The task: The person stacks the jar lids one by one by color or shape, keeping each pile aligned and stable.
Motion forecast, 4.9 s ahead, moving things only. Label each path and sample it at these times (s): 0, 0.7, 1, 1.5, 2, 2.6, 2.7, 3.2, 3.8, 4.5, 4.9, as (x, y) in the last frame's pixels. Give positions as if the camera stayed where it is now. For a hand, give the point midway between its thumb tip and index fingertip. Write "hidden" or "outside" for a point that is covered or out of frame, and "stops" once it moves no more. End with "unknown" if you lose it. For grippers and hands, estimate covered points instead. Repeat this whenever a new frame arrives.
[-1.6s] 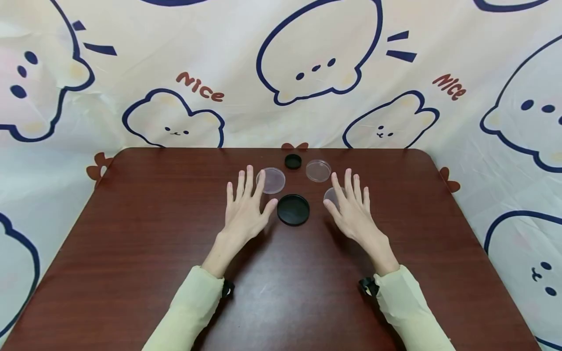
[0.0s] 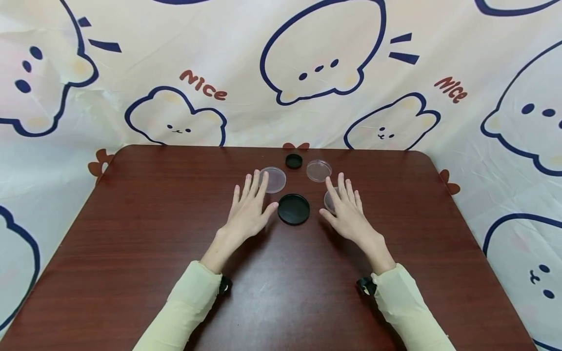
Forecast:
large translucent plastic lid: (331, 200) (331, 200) (331, 200) (331, 200) (343, 201) (343, 200) (344, 200) (342, 198) (331, 200) (312, 204) (298, 211)
left hand: (267, 188) (289, 192) (302, 196) (327, 197) (331, 200) (330, 195) (330, 195) (331, 197) (320, 198) (302, 204) (287, 210)
right hand: (318, 194) (325, 198) (333, 200) (341, 200) (343, 199) (341, 199) (342, 199) (341, 199) (331, 201) (314, 205) (300, 211)

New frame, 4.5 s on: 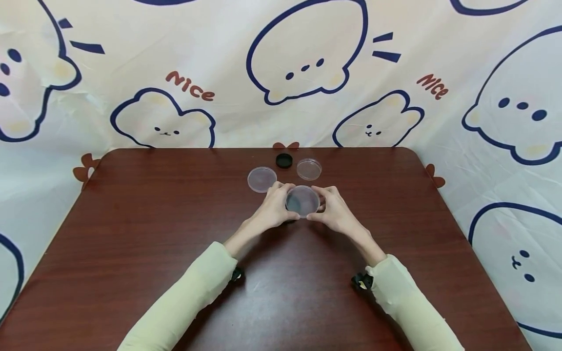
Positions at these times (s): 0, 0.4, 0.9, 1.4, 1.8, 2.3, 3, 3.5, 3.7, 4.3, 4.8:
large translucent plastic lid: (302, 201) (288, 209) (268, 218) (250, 226) (251, 230) stops
left hand: (292, 202) (278, 209) (257, 217) (239, 226) (239, 229) (242, 231) (243, 230) (239, 209) (238, 198) (249, 180) (251, 179)
right hand: (304, 202) (291, 209) (272, 217) (256, 224) (255, 227) (257, 228) (256, 231) (262, 204) (265, 189) (261, 178) (262, 178)

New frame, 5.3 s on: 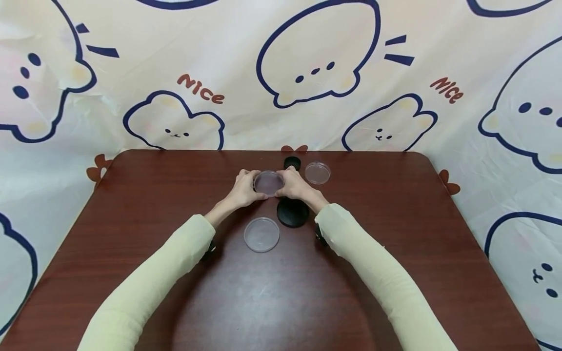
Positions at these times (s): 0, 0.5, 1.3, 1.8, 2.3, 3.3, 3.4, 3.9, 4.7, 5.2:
medium translucent plastic lid: (269, 183) (268, 184) (267, 193) (265, 206) (262, 218) (261, 232) stops
left hand: (258, 183) (257, 185) (256, 195) (254, 207) (251, 218) (249, 234) stops
right hand: (270, 182) (269, 184) (269, 193) (269, 206) (268, 216) (266, 231) stops

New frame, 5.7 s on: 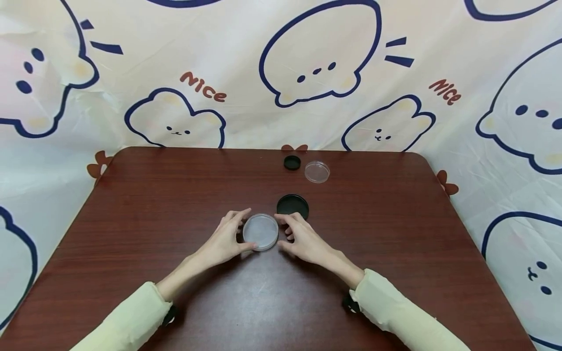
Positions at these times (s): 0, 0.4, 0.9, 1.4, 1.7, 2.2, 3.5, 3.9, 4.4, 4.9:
left hand: (248, 227) (256, 219) (272, 202) (300, 197) (304, 183) (308, 175) stops
right hand: (271, 229) (283, 218) (303, 197) (314, 186) (317, 181) (319, 178) (319, 172) (319, 174) stops

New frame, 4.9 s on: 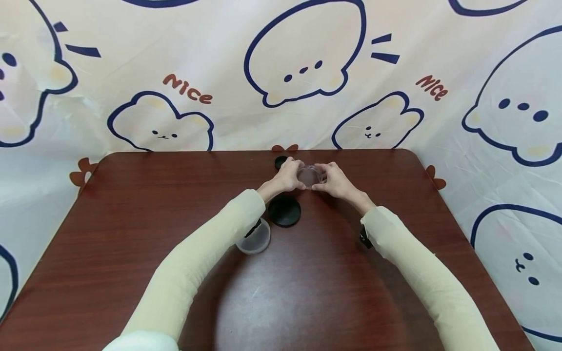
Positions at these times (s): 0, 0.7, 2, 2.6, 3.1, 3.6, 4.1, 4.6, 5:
small clear plastic lid: (309, 176) (306, 180) (299, 194) (277, 211) (257, 228) (251, 232) stops
left hand: (300, 176) (296, 178) (287, 195) (266, 210) (247, 227) (240, 231) (239, 233) (246, 224) (263, 209)
right hand: (308, 177) (305, 180) (298, 195) (278, 210) (261, 224) (254, 228) (255, 229) (258, 227) (278, 212)

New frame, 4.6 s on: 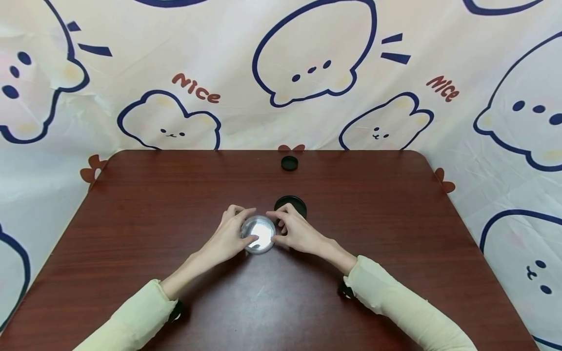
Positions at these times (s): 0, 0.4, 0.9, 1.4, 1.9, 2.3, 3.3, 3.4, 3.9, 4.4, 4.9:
large black lid: (292, 207) (292, 207) (292, 210) (293, 210) (305, 217) (314, 223) (317, 227) stops
left hand: (252, 224) (269, 209) (280, 209) (281, 210) (294, 215) (303, 221) (306, 226) (306, 227) (304, 221) (288, 194) (281, 171)
right hand: (264, 226) (284, 212) (292, 208) (292, 209) (305, 214) (314, 221) (317, 225) (317, 226) (316, 219) (306, 193) (296, 171)

